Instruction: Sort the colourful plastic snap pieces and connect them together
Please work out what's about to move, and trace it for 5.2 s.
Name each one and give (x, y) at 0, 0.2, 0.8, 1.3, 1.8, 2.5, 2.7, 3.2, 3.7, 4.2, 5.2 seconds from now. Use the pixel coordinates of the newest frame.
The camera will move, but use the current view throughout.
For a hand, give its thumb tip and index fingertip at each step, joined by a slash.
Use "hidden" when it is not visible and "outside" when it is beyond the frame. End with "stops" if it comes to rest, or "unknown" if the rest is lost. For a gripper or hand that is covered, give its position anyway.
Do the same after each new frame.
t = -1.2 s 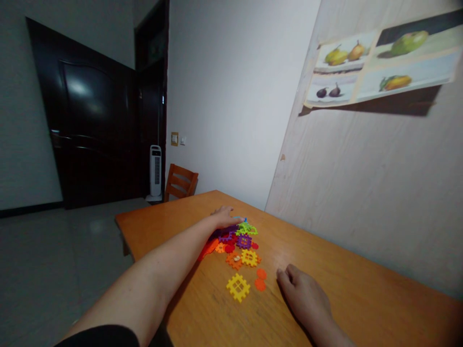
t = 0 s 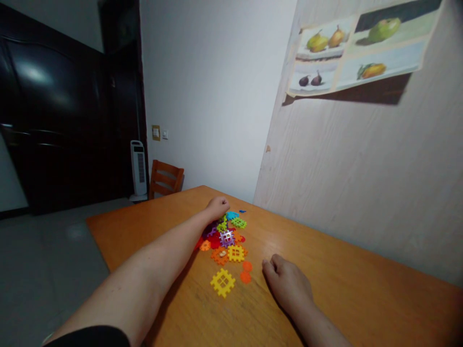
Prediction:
yellow square lattice snap piece: (237, 253) (237, 253) (237, 253) (237, 253) (237, 253) (240, 245) (238, 234) (214, 218) (233, 229) stops
light blue square snap piece: (231, 216) (231, 216) hidden hidden hidden hidden hidden hidden hidden hidden (215, 225)
lime green square lattice snap piece: (223, 226) (223, 226) hidden hidden (231, 223) (225, 232) (223, 235) (217, 242) stops
small lime green square frame: (239, 224) (239, 224) (242, 225) (244, 225) (251, 227) stops
left hand: (227, 207)/(227, 210) (226, 206)/(224, 205) (253, 231)/(247, 217) (240, 231)/(240, 221) (232, 233)/(232, 223) (235, 255)/(234, 245) (231, 239)/(232, 238) (210, 217)/(212, 212) (243, 238)/(236, 229) (241, 231)/(237, 233) (220, 230)/(215, 222)

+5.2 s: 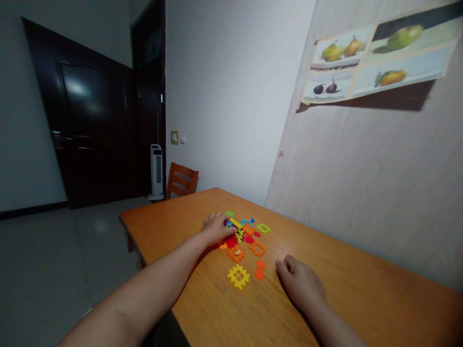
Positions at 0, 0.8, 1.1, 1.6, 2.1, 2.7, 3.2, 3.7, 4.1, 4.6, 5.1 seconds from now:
light blue square snap piece: (229, 225) (244, 237) stops
purple square lattice snap piece: (236, 239) (236, 239) (230, 239) (225, 241) (225, 241) (225, 241) (225, 241) (225, 241) hidden hidden hidden
right hand: (279, 261)/(285, 277) (279, 262)/(285, 276) (280, 263)/(285, 277) (280, 263)/(284, 275) (279, 261)/(284, 275) (280, 261)/(285, 275) (280, 261)/(284, 275) (280, 261)/(284, 274) (282, 262)/(283, 271) (268, 267)/(267, 256) (267, 258)/(265, 261)

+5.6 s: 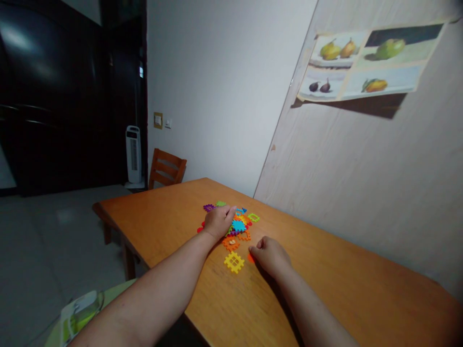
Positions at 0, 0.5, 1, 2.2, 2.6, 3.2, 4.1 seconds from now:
small orange disc: (251, 250) (272, 240) hidden hidden (285, 251) stops
light blue square snap piece: (238, 226) (238, 226) (238, 226) (240, 225) (241, 226) (245, 217) hidden
left hand: (235, 208)/(231, 219) (236, 210)/(231, 221) (236, 209)/(229, 220) (239, 227)/(241, 220) (240, 233)/(241, 225) (244, 219)/(246, 218) (235, 223)/(236, 219)
right hand: (252, 248)/(259, 252) (269, 239)/(268, 242) unknown

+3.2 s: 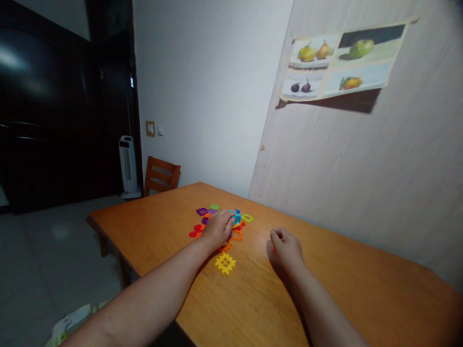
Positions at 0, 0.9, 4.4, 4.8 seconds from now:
orange toothed open-frame snap piece: (237, 236) (237, 236) (272, 248) (275, 259)
light blue square snap piece: (237, 218) hidden hidden (274, 242)
left hand: (235, 221)/(238, 219) (227, 225)/(228, 221) (214, 213)/(219, 211) (224, 231)/(220, 227)

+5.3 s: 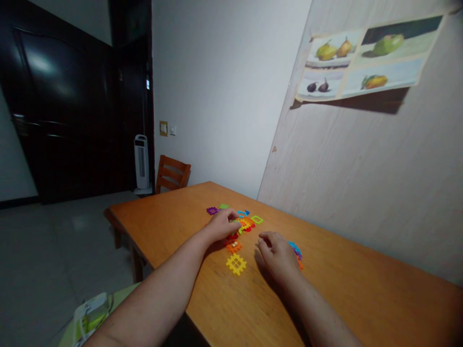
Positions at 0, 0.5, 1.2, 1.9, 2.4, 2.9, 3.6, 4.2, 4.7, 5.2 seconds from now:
yellow square lattice snap piece: (236, 263) (236, 263) (236, 263) (236, 263) (236, 263) (245, 253) (257, 243) (284, 238) (272, 243) (276, 246)
lime green square lattice snap piece: (235, 231) (252, 239) (274, 254) stops
orange square lattice snap piece: (234, 246) (234, 246) (234, 246) (234, 246) (234, 246) (234, 246) (234, 246) (237, 244) (242, 248) (248, 240)
left hand: (241, 226)/(239, 222) (255, 229)/(254, 226) (234, 247)/(234, 245) (253, 244)/(254, 241) (236, 223)/(238, 222) unknown
right hand: (262, 242)/(259, 239) (248, 248)/(250, 226) (280, 236)/(288, 233) (260, 245)/(257, 248) (256, 249)/(258, 247) (249, 259)/(248, 252) (262, 245)/(264, 254) (291, 239)/(291, 245) (280, 245)/(281, 249) (307, 246)/(307, 257)

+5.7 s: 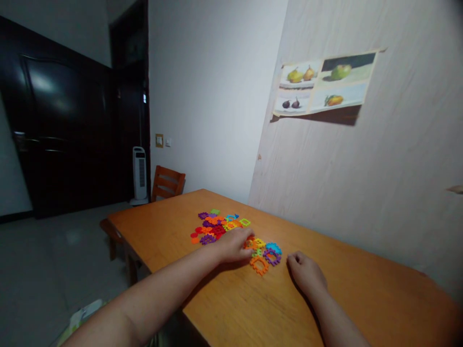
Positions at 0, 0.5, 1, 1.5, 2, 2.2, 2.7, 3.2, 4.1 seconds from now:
yellow square lattice snap piece: (233, 225) (233, 225) (233, 225) (233, 225) (233, 225) (233, 225) (235, 224) (231, 220) (261, 247)
orange square lattice snap piece: (250, 244) (273, 265) stops
purple square lattice snap piece: (208, 239) (208, 240) (209, 241) (237, 236) (255, 256) (263, 264) stops
left hand: (252, 253)/(254, 242) (230, 234)/(233, 229) (212, 247)/(208, 239) (239, 244)/(237, 237) unknown

